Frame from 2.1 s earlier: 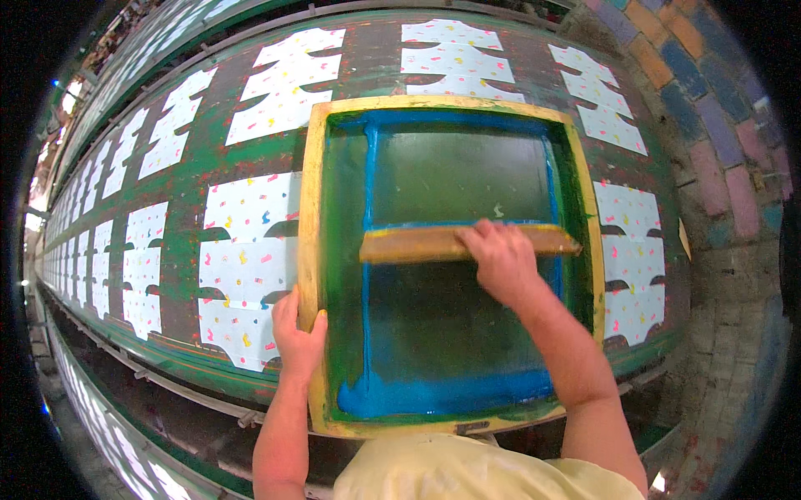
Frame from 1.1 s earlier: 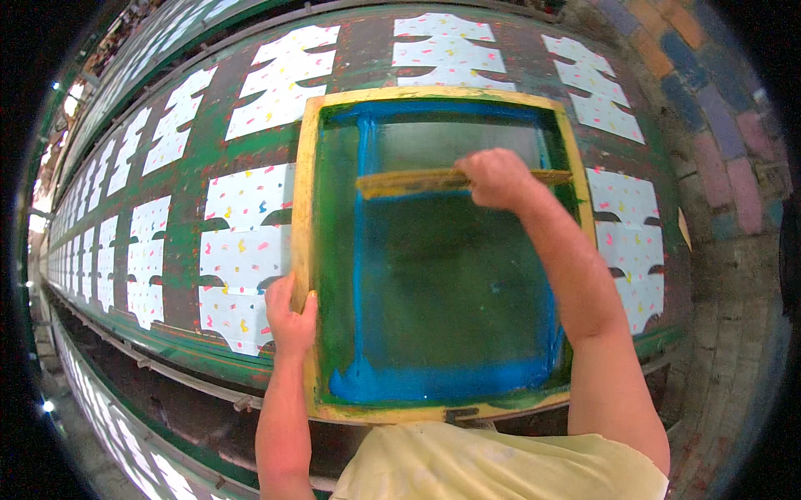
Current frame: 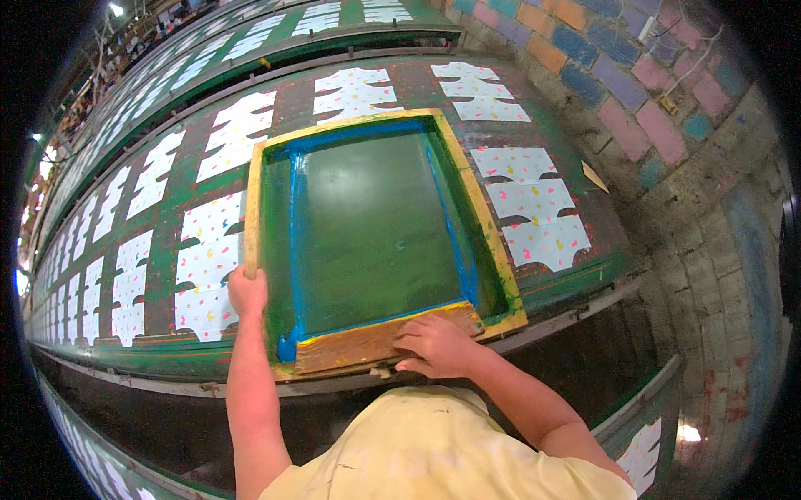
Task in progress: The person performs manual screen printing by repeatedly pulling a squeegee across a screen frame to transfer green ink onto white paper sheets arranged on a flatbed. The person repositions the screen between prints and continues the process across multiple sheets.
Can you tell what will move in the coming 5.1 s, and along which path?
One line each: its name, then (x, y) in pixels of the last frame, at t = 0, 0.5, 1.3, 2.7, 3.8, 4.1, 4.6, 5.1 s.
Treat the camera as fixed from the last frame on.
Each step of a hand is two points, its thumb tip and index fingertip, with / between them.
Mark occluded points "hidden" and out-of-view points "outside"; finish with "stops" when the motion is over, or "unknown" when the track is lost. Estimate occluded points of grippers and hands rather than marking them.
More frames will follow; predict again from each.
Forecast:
yellow wooden screen printing frame with green mesh: (373, 231) (365, 240) (375, 241) (505, 215) (520, 221) (518, 221) (514, 220) (516, 208)
wooden squeegee: (390, 340) (382, 359) (392, 349) (564, 298) (572, 288) (575, 295) (562, 261) (518, 159)
left hand: (258, 271)/(248, 267) (253, 269)/(239, 279) (257, 286)/(245, 285) (430, 245)/(409, 245) (446, 235)/(420, 214) (447, 237)/(421, 215) (439, 248)/(413, 223) (445, 236)/(439, 212)
right hand: (400, 368)/(399, 340) (427, 295)/(421, 253) (490, 279)/(501, 237) (608, 243)/(608, 223) (589, 291)/(572, 281) (589, 301)/(572, 289) (571, 271)/(555, 255) (524, 165)/(512, 155)

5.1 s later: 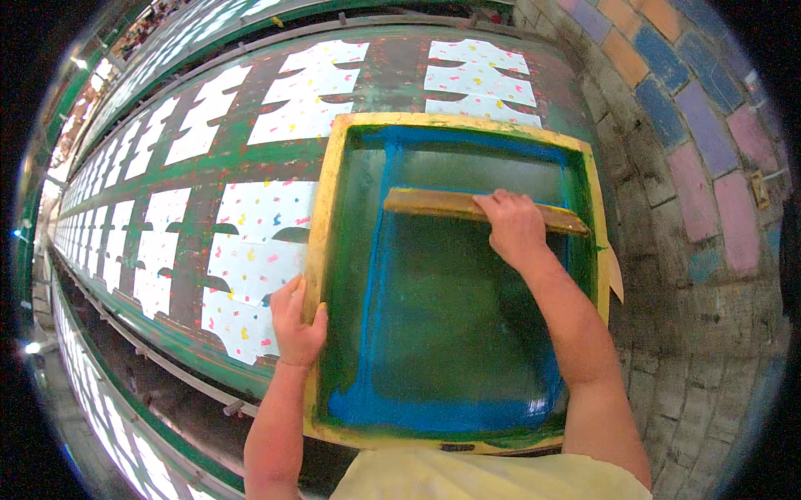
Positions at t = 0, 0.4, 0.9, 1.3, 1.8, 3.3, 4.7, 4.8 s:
yellow wooden screen printing frame with green mesh: (463, 278) (454, 271) (454, 271) (454, 271) (461, 279) (457, 269) (185, 387) (177, 418)
wooden squeegee: (488, 209) (478, 138) (425, 234) (469, 249) (501, 179) (449, 414) (290, 490) (283, 498)
left hand: (317, 305)/(305, 280) (416, 470)/(406, 461) (345, 453)/(341, 432) (297, 335)/(292, 321) (317, 315)/(296, 296) (325, 302)/(301, 303) (179, 465)/(175, 468) (187, 488)/(186, 491)
right hand: (497, 220)/(479, 201) (486, 150)/(471, 134) (431, 236)/(417, 236) (471, 242)/(472, 245) (508, 185)/(499, 176) (600, 345)/(609, 317) (337, 381)/(276, 316) (213, 373)/(173, 324)

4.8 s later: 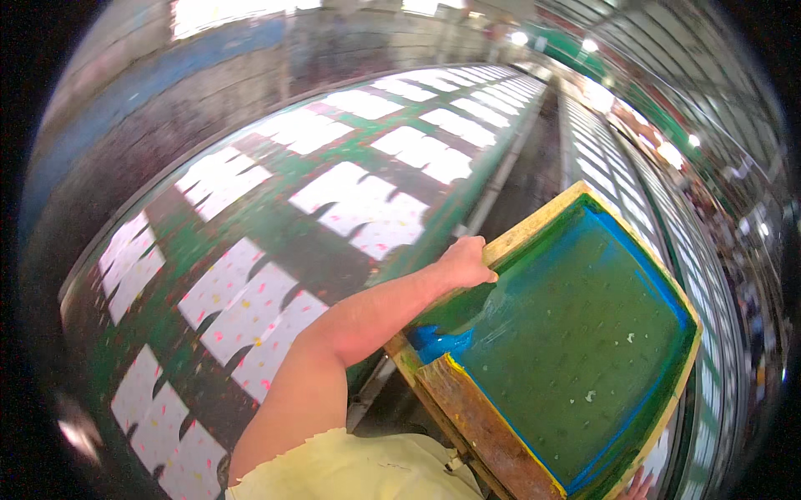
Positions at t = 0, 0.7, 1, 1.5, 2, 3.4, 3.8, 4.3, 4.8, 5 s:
yellow wooden screen printing frame with green mesh: (563, 347) (335, 240) (247, 312) (165, 425) (178, 426) (201, 410) (187, 419) (194, 417) (199, 414) (201, 414)
wooden squeegee: (486, 431) (395, 328) (333, 375) (239, 499) outside outside (233, 493) outside (161, 409) (135, 368)
left hand: (490, 278)/(475, 256) (269, 266)/(255, 268) (182, 363)/(167, 370) (141, 492)/(134, 491) (162, 496)/(153, 493) outside/(146, 493) outside/(150, 488) outside/(152, 489) outside/(156, 497) outside/(155, 499)
right hand: (639, 494)/(651, 471) (549, 195)/(525, 185) (428, 185)/(393, 186) (236, 324)/(224, 314) (251, 357)/(245, 344) outside (244, 498)/(225, 495) outside (167, 411)/(152, 412) (138, 370)/(126, 372)

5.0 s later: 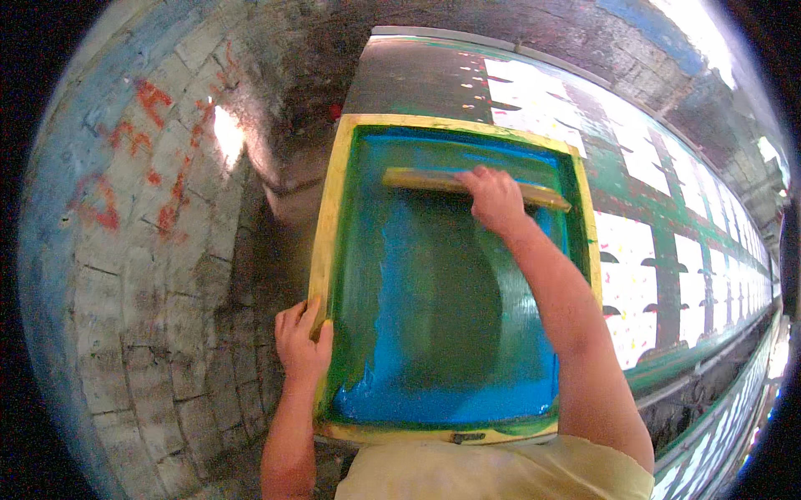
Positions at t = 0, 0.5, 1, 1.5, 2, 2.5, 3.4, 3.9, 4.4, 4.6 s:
yellow wooden screen printing frame with green mesh: (458, 275) (455, 266) (461, 284) (472, 287) (468, 272) (482, 282) (515, 276) (599, 284) (622, 289) (626, 290)
wooden squeegee: (478, 187) (489, 144) (486, 251) (472, 403) (467, 419) (457, 411) (483, 413) (584, 401) (617, 394) (623, 394)
left hand: (326, 325)/(316, 299) (325, 331)/(316, 305) (328, 317)/(316, 293) (342, 273)/(319, 257) (330, 270)/(308, 272) (327, 271)/(303, 276) (328, 269)/(317, 263) (469, 283)/(451, 276) (527, 298)/(512, 293) (529, 300)/(515, 297)
right hand: (479, 193)/(458, 176) (490, 148)/(479, 137) (489, 262)/(477, 248) (465, 414)/(459, 397) (490, 437)/(493, 415) (578, 359)/(599, 332) (610, 340)/(623, 314) (655, 335)/(665, 315) (669, 335)/(675, 318) (670, 336)/(679, 317)

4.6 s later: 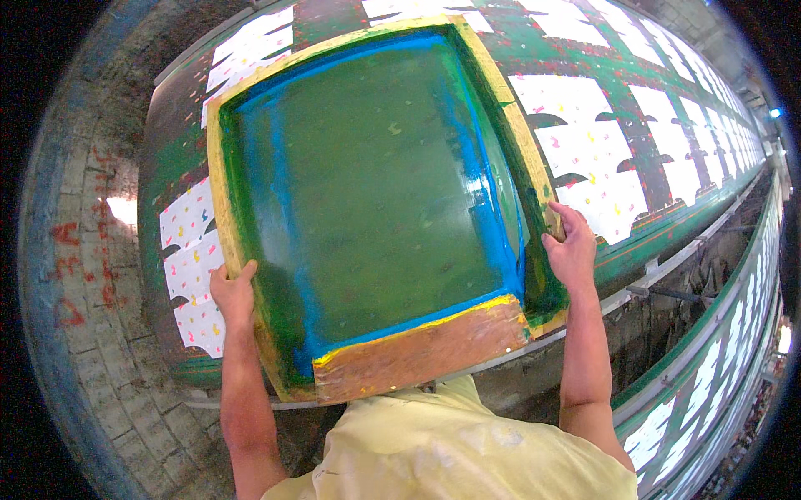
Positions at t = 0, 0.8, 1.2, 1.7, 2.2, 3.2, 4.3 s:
yellow wooden screen printing frame with green mesh: (379, 203) (383, 206) (382, 210) (374, 219) (368, 200) (370, 201) (386, 200)
wooden squeegee: (423, 351) (419, 352) (414, 331) (416, 331) (368, 148) (363, 110) (417, 349)
left hand: (251, 265)/(243, 265) (262, 295)/(239, 266) (271, 282)/(246, 254) (272, 277)/(248, 252) (265, 284)/(245, 263) (262, 287)/(244, 270) (255, 266)/(239, 266)
right hand: (545, 237)/(553, 203) (456, 370)/(431, 352) (428, 344)/(404, 328) (430, 338)/(405, 324) (380, 153)/(354, 144) (367, 117)/(357, 109) (419, 383)/(415, 347)

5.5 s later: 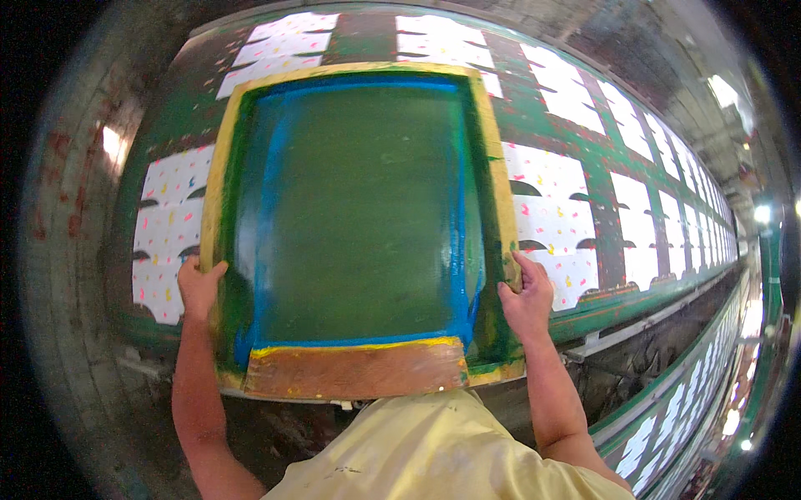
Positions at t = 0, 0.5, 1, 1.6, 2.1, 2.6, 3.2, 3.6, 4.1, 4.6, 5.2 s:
yellow wooden screen printing frame with green mesh: (360, 222) (457, 215) (537, 223) (548, 227) (532, 231) (544, 232) (536, 228) (530, 222) (529, 212) (532, 218) (545, 234)
wooden squeegee: (357, 370) (453, 352) (542, 340) (553, 337) (569, 330) (567, 331) (567, 317) (553, 205) (540, 117) (542, 137) (560, 276)
left hand: (220, 265)/(208, 264) (280, 252)/(267, 251) (407, 263)/(390, 262) (424, 262)/(409, 261) (431, 276)/(413, 244) (445, 269)/(420, 235) (439, 280)/(413, 243) (436, 291)/(412, 253) (442, 295)/(436, 261) (440, 285)/(437, 259) (446, 263)/(433, 238)
right hand: (504, 286)/(515, 256) (566, 269)/(576, 244) (610, 272)/(616, 251) (614, 275)/(621, 256) (584, 340)/(576, 328) (576, 340)/(564, 326) (566, 328)/(560, 311) (557, 213)/(545, 199) (547, 123)/(534, 111) (549, 142)/(537, 135) (566, 283)/(554, 272)

